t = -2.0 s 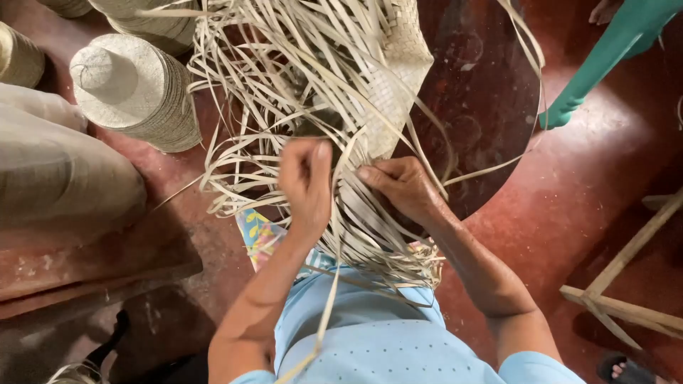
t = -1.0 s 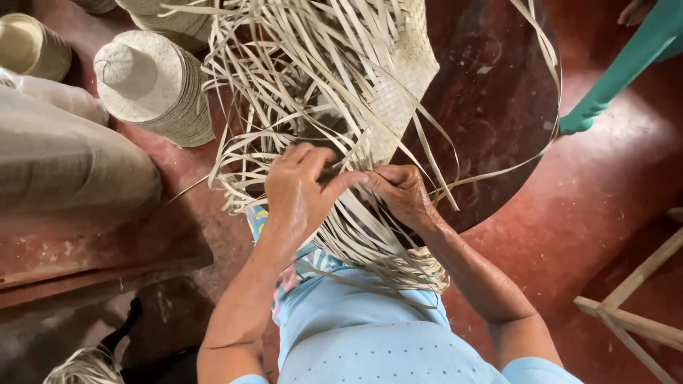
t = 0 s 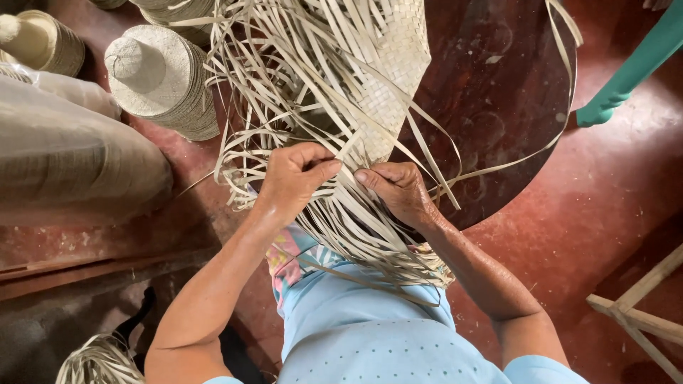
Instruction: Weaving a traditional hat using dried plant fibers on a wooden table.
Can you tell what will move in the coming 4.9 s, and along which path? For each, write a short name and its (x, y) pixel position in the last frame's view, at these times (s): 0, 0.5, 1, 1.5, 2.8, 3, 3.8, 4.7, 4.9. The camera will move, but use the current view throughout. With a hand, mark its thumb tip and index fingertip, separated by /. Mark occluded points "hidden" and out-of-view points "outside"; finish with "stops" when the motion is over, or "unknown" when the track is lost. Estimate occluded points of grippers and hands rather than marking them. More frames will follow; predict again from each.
left hand: (340, 164)/(340, 166) (337, 157)/(340, 163) (337, 156)/(345, 159) (348, 155)/(342, 166) (344, 148)/(348, 149) (343, 150)/(347, 149) (352, 145)/(352, 154) (354, 139)/(352, 152) (361, 141)/(353, 158)
right hand: (356, 171)/(375, 193) (358, 148)/(345, 144) (339, 137)/(353, 149) (336, 124)/(333, 140) (366, 172)/(364, 176) (381, 171)/(372, 181) (351, 130)/(350, 152) (376, 177)/(401, 193) (377, 162)/(390, 171)

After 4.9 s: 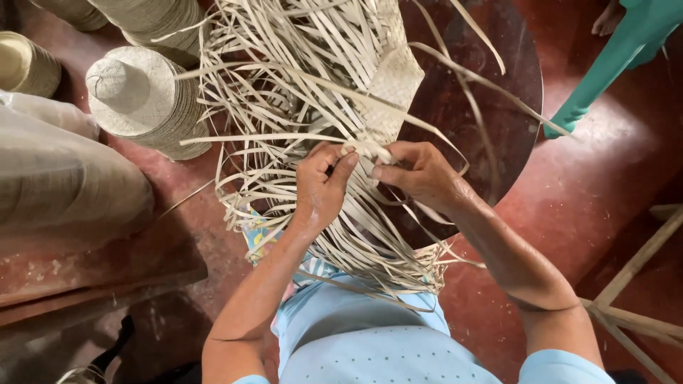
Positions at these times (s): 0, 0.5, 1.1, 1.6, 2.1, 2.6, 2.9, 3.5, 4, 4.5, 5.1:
left hand: (356, 153)/(349, 168) (361, 160)/(348, 172) (362, 150)/(351, 172) (364, 146)/(363, 158) (370, 146)/(367, 149) (365, 144)/(340, 171) (364, 142)/(370, 134) (368, 141)/(361, 157) (368, 151)/(363, 153) (366, 141)/(362, 149) (275, 111)/(224, 106)
right hand: (372, 172)/(385, 180) (379, 143)/(368, 152) (349, 122)/(342, 120) (384, 186)/(389, 177) (381, 174)/(389, 181) (375, 132)/(361, 137) (358, 133)/(355, 138) (387, 166)/(393, 164) (410, 239)/(415, 227) (400, 201)/(407, 205) (401, 201)/(395, 208)

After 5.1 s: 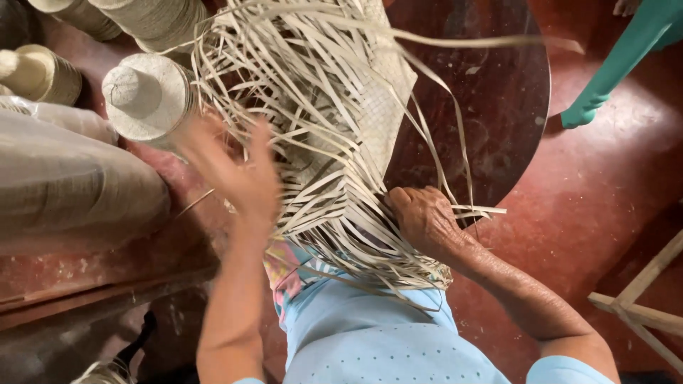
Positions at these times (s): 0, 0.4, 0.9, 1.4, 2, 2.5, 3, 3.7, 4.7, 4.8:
partly woven straw hat with loose fibers: (329, 119) (328, 124) (322, 122) (328, 120) (324, 116) (320, 121) (321, 125) (313, 127) stops
left hand: (268, 115)/(218, 113) (359, 169)/(354, 178) (366, 148)/(350, 154) (352, 125)/(341, 155) (320, 119)/(333, 163) (364, 235)/(366, 203) (329, 168)/(324, 171) (320, 170)/(325, 179) (324, 167)/(324, 184) (332, 171)/(333, 181)
right hand: (401, 201)/(395, 208) (391, 209)/(397, 213) (365, 138)/(344, 136) (360, 141)/(362, 130) (360, 166)/(382, 146) (360, 173)/(373, 183) (355, 176)/(367, 183) (315, 161)/(311, 165) (316, 158)/(309, 163) (313, 150)/(314, 162)

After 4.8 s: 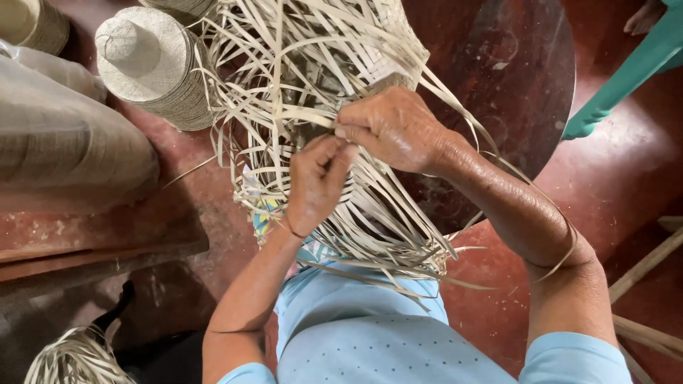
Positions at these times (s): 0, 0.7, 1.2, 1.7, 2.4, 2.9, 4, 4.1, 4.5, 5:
left hand: (353, 151)/(353, 162) (357, 137)/(361, 145) (355, 144)/(360, 151) (359, 147)/(351, 159) (362, 140)/(358, 155) (363, 138)/(359, 147) (366, 131)/(364, 151) (367, 131)/(364, 150) (362, 131)/(354, 157) (362, 128)/(357, 152)
right hand: (342, 126)/(340, 139) (375, 175)/(368, 171) (375, 160)/(377, 159) (381, 141)/(360, 142) (342, 115)/(370, 128) (340, 114)/(339, 113) (386, 149)/(390, 157) (386, 148)/(383, 157) (378, 127)/(380, 144) (364, 119)/(370, 123)

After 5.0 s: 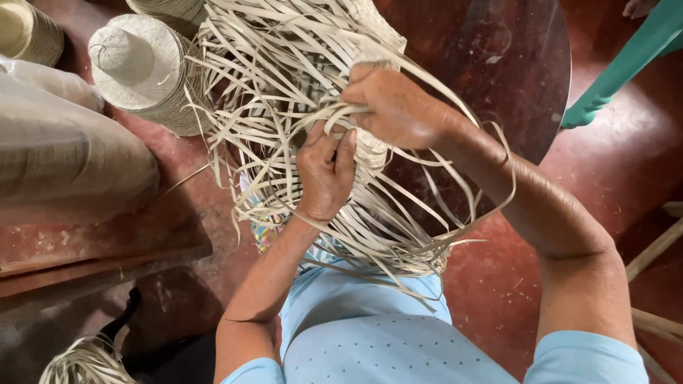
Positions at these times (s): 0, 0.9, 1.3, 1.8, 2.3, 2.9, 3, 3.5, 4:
partly woven straw hat with loose fibers: (324, 100) (326, 100) (324, 99) (320, 100) (319, 98) (310, 102) stops
left hand: (352, 130)/(348, 155) (357, 126)/(361, 149) (363, 114)/(357, 140) (365, 130)/(367, 134) (353, 127)/(330, 155) (346, 124)/(353, 111) (345, 123)/(350, 142) (359, 144)/(352, 129) (353, 129)/(351, 129)
right hand: (354, 121)/(361, 125) (382, 154)/(382, 152) (375, 145)/(388, 145) (361, 120)/(372, 134) (342, 108)/(347, 102) (374, 115)/(383, 127) (384, 141)/(382, 145) (582, 101)/(594, 108) (370, 193)/(387, 139)

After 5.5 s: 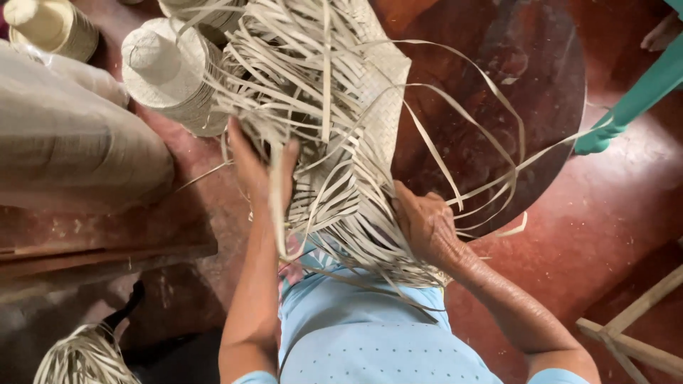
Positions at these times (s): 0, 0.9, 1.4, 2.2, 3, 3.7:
partly woven straw hat with loose fibers: (333, 113) (464, 119) (470, 115) (433, 96) (436, 90) (431, 92)
left hand: (300, 142)/(230, 115) (315, 78)/(316, 40) (227, 86)/(236, 56) (345, 88)/(326, 54) (446, 126)/(432, 139) (435, 115)/(405, 141)
right hand: (398, 202)/(396, 187) (401, 223)/(396, 217) (408, 199)/(413, 199) (488, 115)/(534, 78) (451, 113)/(456, 108) (453, 111)/(456, 119)

